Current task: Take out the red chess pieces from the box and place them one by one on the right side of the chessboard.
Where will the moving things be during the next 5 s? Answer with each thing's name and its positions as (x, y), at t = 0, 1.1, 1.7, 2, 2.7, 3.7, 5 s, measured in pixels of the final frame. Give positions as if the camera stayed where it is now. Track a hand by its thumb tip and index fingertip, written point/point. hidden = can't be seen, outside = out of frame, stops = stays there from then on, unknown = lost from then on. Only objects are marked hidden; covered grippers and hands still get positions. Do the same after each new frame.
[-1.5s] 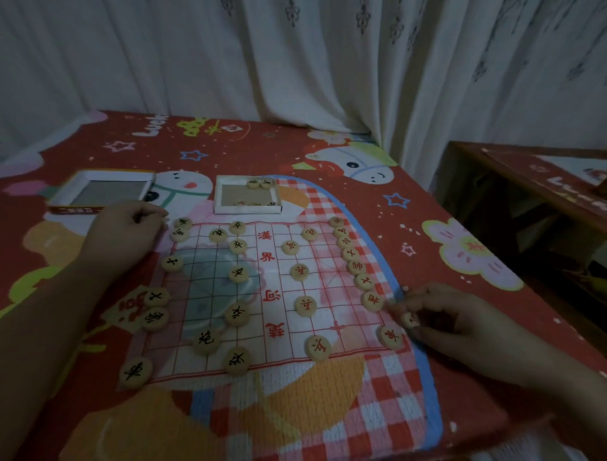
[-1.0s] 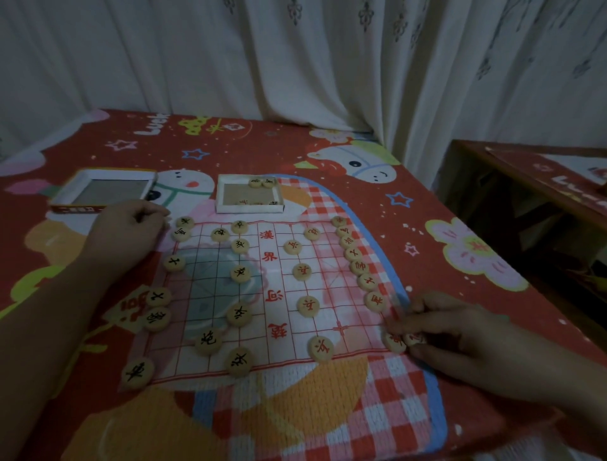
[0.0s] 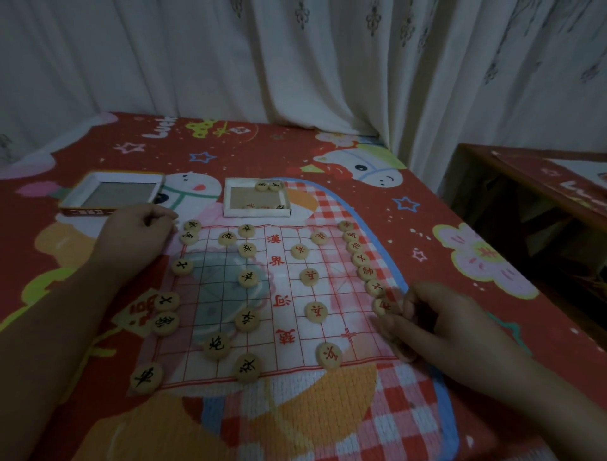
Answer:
round wooden chess piece, red horse: (389, 325) hidden hidden (368, 321) stops
round wooden chess piece, red soldier: (250, 206) (248, 205) (251, 203) (262, 188) (298, 211) (298, 231) (298, 231)
round wooden chess piece, red cannon: (267, 207) (267, 207) (267, 207) (267, 207) (267, 207) (260, 190) (355, 336)
right hand: (387, 318)/(414, 327) (254, 206)/(245, 199) (246, 201)/(251, 198) (259, 188)/(263, 184) (294, 211)/(299, 216) (259, 204)/(260, 202) (364, 297)/(358, 295)

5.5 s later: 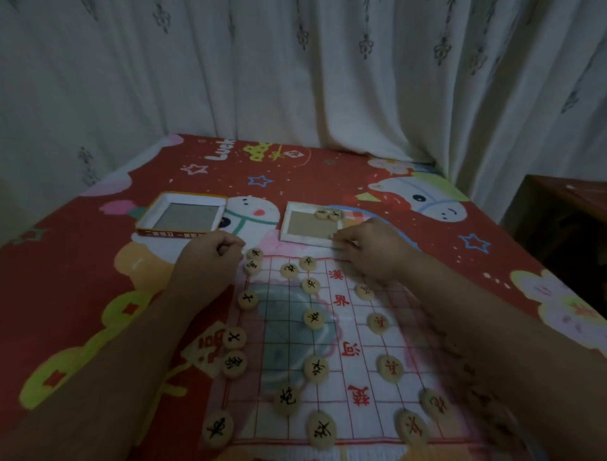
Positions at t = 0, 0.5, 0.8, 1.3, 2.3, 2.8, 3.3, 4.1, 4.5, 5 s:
round wooden chess piece, black general: hidden hidden hidden (313, 219) (329, 213) (370, 230) (388, 264) (244, 315) stops
white cardboard box tray: (314, 225) (314, 225) (306, 233) (304, 236) (314, 231) stops
right hand: (344, 241)/(333, 237) (328, 219)/(322, 217) (317, 223)/(302, 217) (312, 225)/(312, 221) (326, 215)/(330, 190) (363, 235)/(371, 214) (383, 275)/(384, 254) (248, 319)/(227, 290) (277, 312)/(241, 305) (286, 311)/(238, 300)

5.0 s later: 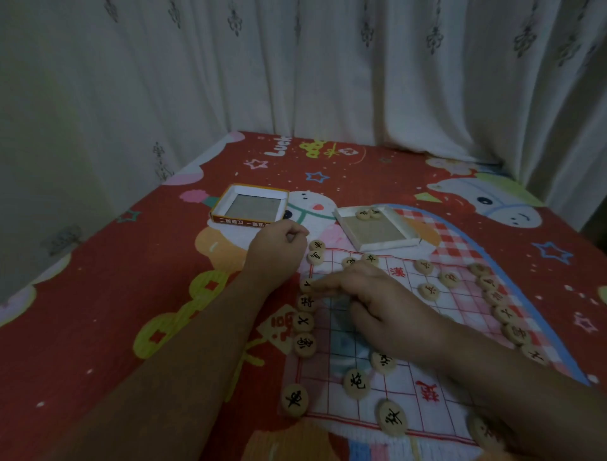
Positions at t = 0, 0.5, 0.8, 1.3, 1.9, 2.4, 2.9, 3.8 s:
round wooden chess piece, black elephant: (363, 214) (363, 214) (363, 214) (360, 217) (357, 220) (358, 221) (362, 209) (316, 269)
right hand: (355, 301)/(309, 286) (358, 334)/(307, 336) (377, 245)/(360, 239) (366, 215)/(363, 218) (352, 216)/(362, 216) (353, 219)/(361, 215) (357, 209)/(370, 210) (316, 275)/(318, 260)

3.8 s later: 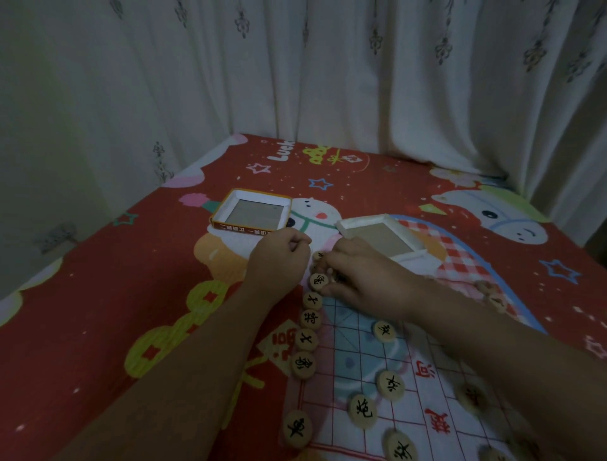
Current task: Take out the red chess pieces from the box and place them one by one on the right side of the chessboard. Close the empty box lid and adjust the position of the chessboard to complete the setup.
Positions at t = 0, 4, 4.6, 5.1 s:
left hand: (304, 242)/(311, 241) (300, 243)/(311, 242) (340, 257)/(352, 243) (343, 256)/(350, 237)
right hand: (320, 289)/(322, 273) (408, 327)/(389, 335) (501, 299)/(475, 273) (484, 284)/(463, 264)

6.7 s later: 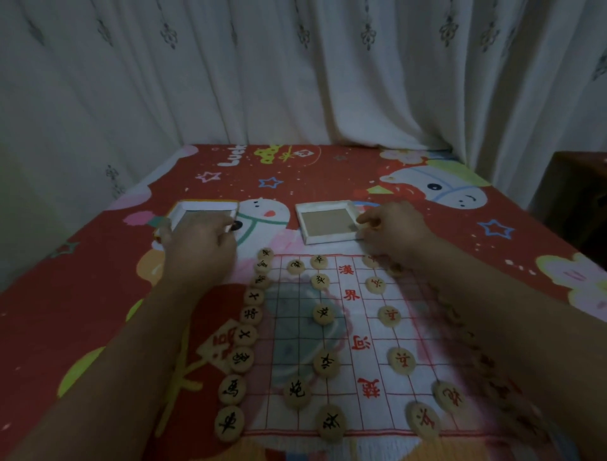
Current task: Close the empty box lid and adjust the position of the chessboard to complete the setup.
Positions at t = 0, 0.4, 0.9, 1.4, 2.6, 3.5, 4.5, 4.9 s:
white cardboard box tray: (329, 221) (334, 221) (344, 225) (344, 225) (344, 225) (344, 225) (341, 215) (340, 214)
orange printed chess box lid: (201, 220) (198, 221) (212, 197) (353, 179) (344, 201) (340, 205) (337, 213) (337, 213)
left hand: (224, 232)/(234, 226) (223, 241)/(227, 233) (232, 213)/(240, 214) (308, 195)/(323, 189) (315, 215)/(302, 185) (332, 206)/(329, 203) (323, 233)/(318, 199) (326, 212)/(312, 195)
right hand: (358, 231)/(358, 220) (359, 235)/(364, 235) (386, 213)/(379, 217) (388, 191)/(388, 179) (388, 212)/(369, 204) (357, 213)/(361, 217) (354, 231)/(364, 205) (352, 214)/(362, 194)

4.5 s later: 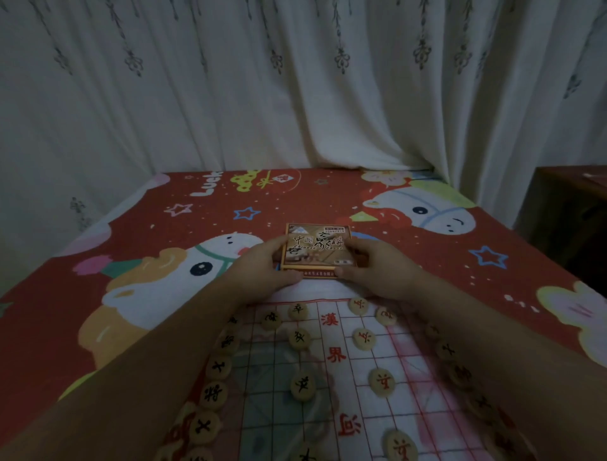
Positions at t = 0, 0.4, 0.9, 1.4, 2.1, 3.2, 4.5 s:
translucent chessboard sheet with red grid: (342, 388) (342, 388) (342, 388) (342, 388) (342, 385) (340, 365) (343, 377)
left hand: (302, 275)/(296, 234) (304, 251)/(289, 230) (313, 251)/(297, 226) (280, 295)/(260, 249) (276, 291)/(250, 248) (278, 282)/(248, 239) (254, 393)/(199, 313)
right hand: (337, 271)/(346, 239) (333, 252)/(344, 226) (332, 260)/(342, 229) (373, 288)/(376, 251) (375, 286)/(383, 250) (366, 280)/(383, 250) (459, 408)/(462, 316)

